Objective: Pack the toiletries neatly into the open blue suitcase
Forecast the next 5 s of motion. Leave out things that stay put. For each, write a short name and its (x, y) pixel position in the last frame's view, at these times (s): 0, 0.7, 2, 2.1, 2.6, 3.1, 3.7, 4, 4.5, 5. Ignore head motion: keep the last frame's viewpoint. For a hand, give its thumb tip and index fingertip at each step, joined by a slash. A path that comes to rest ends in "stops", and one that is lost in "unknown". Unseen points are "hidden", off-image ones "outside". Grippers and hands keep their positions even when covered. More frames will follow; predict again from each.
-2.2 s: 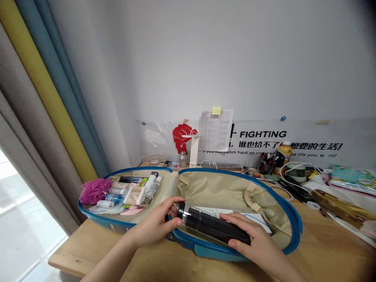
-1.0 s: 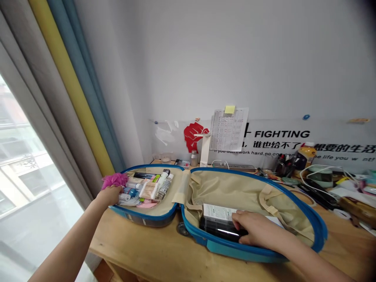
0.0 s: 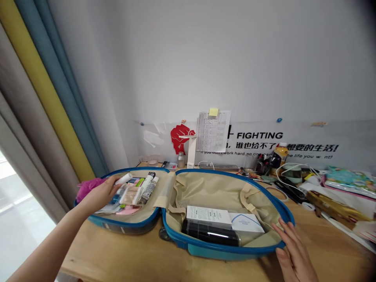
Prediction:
clear bottle with white cap: (149, 190) (149, 190) (156, 180) (162, 172) (204, 197) (198, 175) (197, 192) (197, 198) stops
left hand: (123, 183)/(123, 181) (127, 194)/(129, 191) (160, 185)/(157, 180) (165, 178)/(161, 174) (201, 201)/(200, 195) (198, 184)/(196, 179) (195, 197)/(194, 193) (195, 202)/(194, 197) (181, 177)/(180, 172) (152, 179)/(149, 175)

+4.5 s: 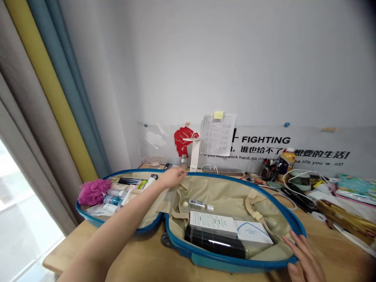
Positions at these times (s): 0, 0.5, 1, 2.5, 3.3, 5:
tall white bottle: (150, 183) (153, 181) (170, 163) (209, 198) (211, 200) (205, 200)
left hand: (184, 181)/(184, 176) (155, 181)/(151, 177) (168, 158)/(164, 157) (201, 201)/(200, 197) (202, 206)/(202, 201) (122, 202)/(130, 183)

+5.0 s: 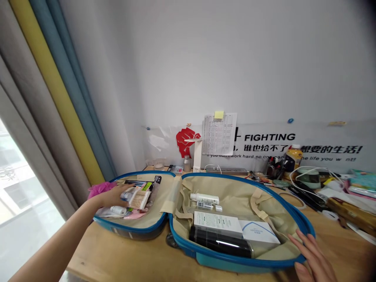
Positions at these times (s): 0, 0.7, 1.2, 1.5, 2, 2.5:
box of cotton swabs: (139, 199) (198, 195) (266, 237) (264, 236) (261, 234) (261, 234)
left hand: (127, 203)/(134, 185) (195, 209)/(198, 182) (271, 260)/(258, 220) (261, 232)/(255, 210) (142, 188)/(143, 181) (125, 196)/(125, 192)

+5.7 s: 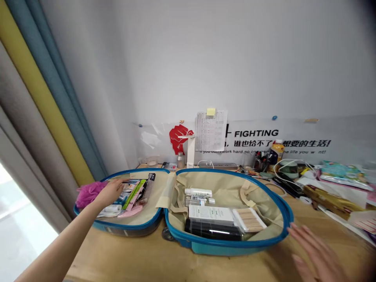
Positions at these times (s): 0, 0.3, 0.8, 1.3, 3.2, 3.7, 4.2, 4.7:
beige cosmetic tube: hidden hidden (123, 183) (196, 189) (198, 195) stops
small white box: hidden hidden hidden hidden (132, 187) (135, 175) (139, 165) (198, 183)
left hand: (125, 184)/(132, 181) (119, 188)/(124, 184) (120, 187)/(123, 181) (186, 194)/(191, 186) (135, 191)/(132, 186) (136, 188)/(136, 183) (139, 171)/(137, 167) (197, 184)/(196, 179)

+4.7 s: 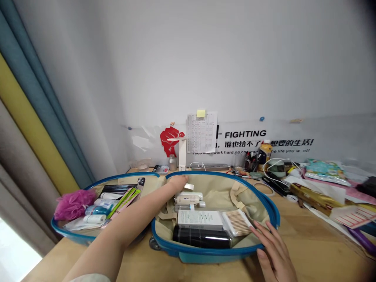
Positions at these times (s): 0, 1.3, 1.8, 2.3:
bright blue bottle: (99, 210) (99, 210) (97, 211) (108, 189)
left hand: (187, 188)/(187, 182) (103, 207)/(103, 203) (89, 214)/(100, 207) (109, 197)/(111, 188)

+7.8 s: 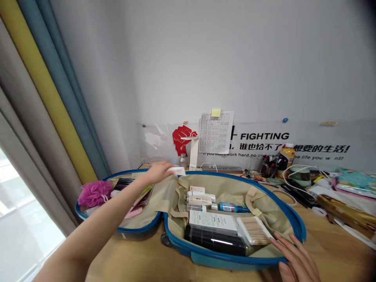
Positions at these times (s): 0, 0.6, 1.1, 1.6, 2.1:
small white bottle with blue label: (176, 171) (201, 189) stops
left hand: (172, 173)/(172, 168) (197, 189)/(195, 184) (172, 176)/(172, 171) (122, 199)/(123, 192) (112, 188)/(118, 185)

